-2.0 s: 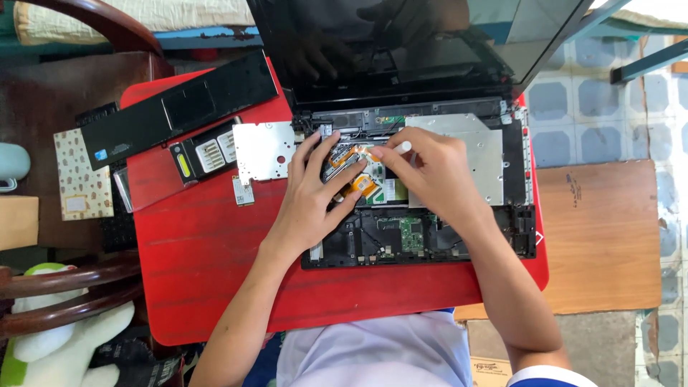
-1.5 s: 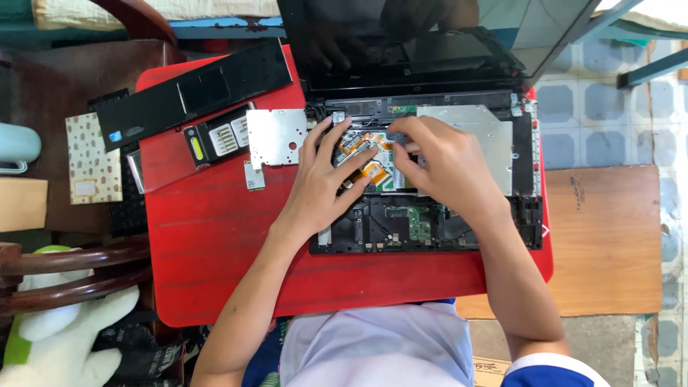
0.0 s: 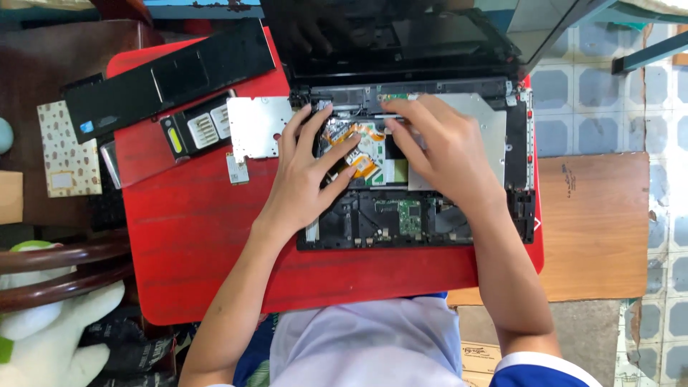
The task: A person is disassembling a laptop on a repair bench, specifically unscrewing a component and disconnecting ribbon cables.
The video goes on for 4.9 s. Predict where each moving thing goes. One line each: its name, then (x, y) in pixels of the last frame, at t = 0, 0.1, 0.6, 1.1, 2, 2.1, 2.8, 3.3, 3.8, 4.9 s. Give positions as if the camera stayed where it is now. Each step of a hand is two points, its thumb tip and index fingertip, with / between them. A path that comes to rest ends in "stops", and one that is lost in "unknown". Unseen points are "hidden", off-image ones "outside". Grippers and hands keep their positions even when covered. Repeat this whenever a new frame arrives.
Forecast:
small silver screwdriver: (406, 124) (398, 122) (401, 119) (401, 115) (407, 115) (412, 114) (403, 123) (402, 123) (397, 125) (383, 129)
left hand: (353, 165)/(359, 140) (354, 165)/(359, 139) (350, 160)/(356, 131) (354, 165)/(359, 135) (349, 162)/(354, 134) (348, 161)/(353, 132) (347, 159)/(350, 129) (345, 157)/(350, 125) (343, 158)/(349, 131) (361, 171)/(365, 137)
right hand: (390, 122)/(380, 108) (388, 121)/(379, 108) (392, 117)/(386, 106) (394, 114)/(388, 103) (395, 115)/(390, 97) (401, 113)/(395, 94) (394, 123)/(386, 96) (395, 123)/(387, 92) (389, 125)/(374, 105) (378, 127)/(365, 109)

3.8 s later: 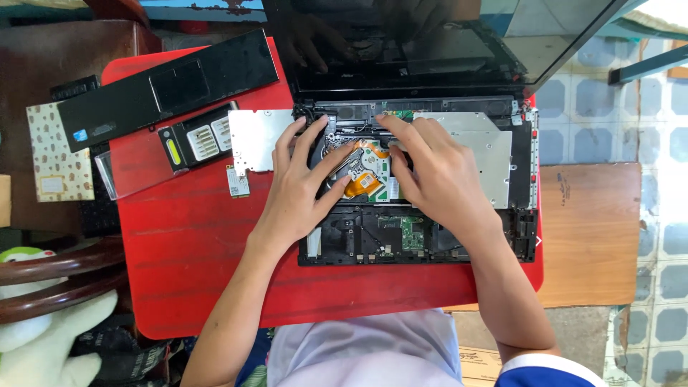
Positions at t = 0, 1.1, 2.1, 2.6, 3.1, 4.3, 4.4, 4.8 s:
small silver screwdriver: (402, 145) (388, 150) (399, 146) (393, 147) (390, 148) (401, 159) (400, 158) (396, 157)
left hand: (345, 174)/(351, 147) (364, 188)/(368, 155) (357, 185)/(361, 151) (354, 181)/(356, 144) (358, 185)/(363, 152) stops
right hand: (393, 145)/(379, 125) (383, 148)/(370, 129) (384, 143)/(376, 123) (379, 143)/(374, 125) (379, 144)/(373, 132) (385, 151)/(376, 138) stops

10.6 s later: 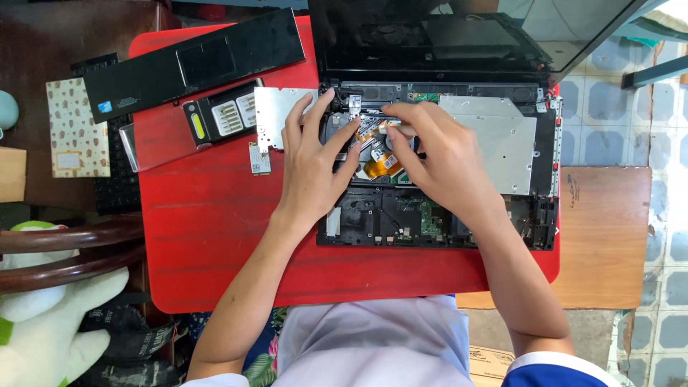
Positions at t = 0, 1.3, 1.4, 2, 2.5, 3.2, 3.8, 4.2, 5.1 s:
small silver screwdriver: (403, 129) (391, 132) (390, 127) (377, 137) (373, 141) (374, 145) (376, 147) (378, 148) (370, 140)
left hand: (356, 142)/(359, 124) (355, 124)/(336, 130) (355, 124)/(337, 131) (345, 122)/(337, 131) (344, 123)/(337, 132) (349, 130)/(339, 139) (349, 132)/(337, 137) stops
right hand: (391, 129)/(381, 112) (383, 131)/(377, 120) (383, 131)/(377, 124) (371, 137)/(363, 125) (368, 143)/(357, 129) (368, 141)/(359, 128) (370, 144)/(359, 138) (367, 143)/(358, 129) (366, 142)/(360, 131)

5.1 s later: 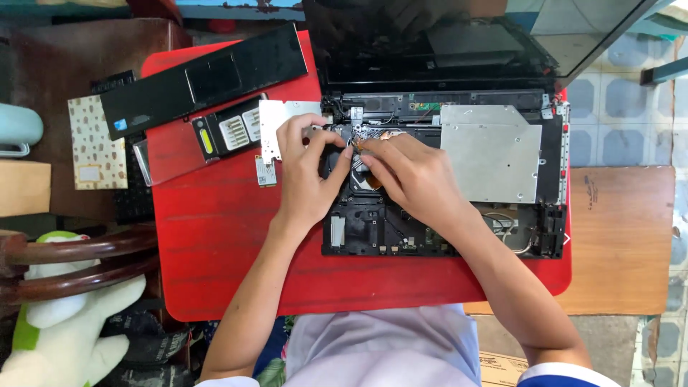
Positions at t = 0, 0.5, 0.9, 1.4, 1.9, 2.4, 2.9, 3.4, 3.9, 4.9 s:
small silver screwdriver: (371, 155) (376, 157) (384, 161) (386, 159) (387, 158) (387, 156) (381, 158) (387, 160) (386, 157) (404, 151)
left hand: (350, 147)/(340, 148) (347, 148)/(340, 150) (346, 147)/(340, 149) (346, 148)/(340, 147) (348, 149)/(341, 148) (345, 149)/(339, 147) (344, 148)/(338, 146) (348, 150)/(343, 147) (351, 153)/(344, 142) (358, 157)/(359, 148)
right hand: (366, 157)/(360, 146) (368, 159)/(358, 142) (374, 160)/(364, 140) (377, 160)/(368, 139) (377, 159)/(368, 140) (376, 156)/(371, 142) (375, 159)/(369, 142) (375, 157)/(367, 142) (380, 158)/(368, 143) (393, 147)/(385, 134)

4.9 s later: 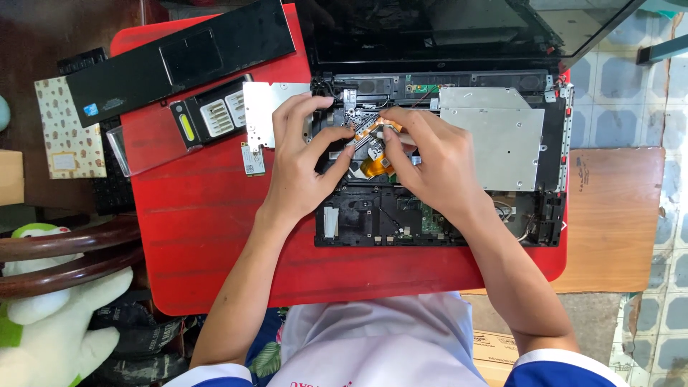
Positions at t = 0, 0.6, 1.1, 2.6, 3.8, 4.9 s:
left hand: (351, 142)/(351, 133) (355, 144)/(355, 139) (348, 140)/(345, 114) stops

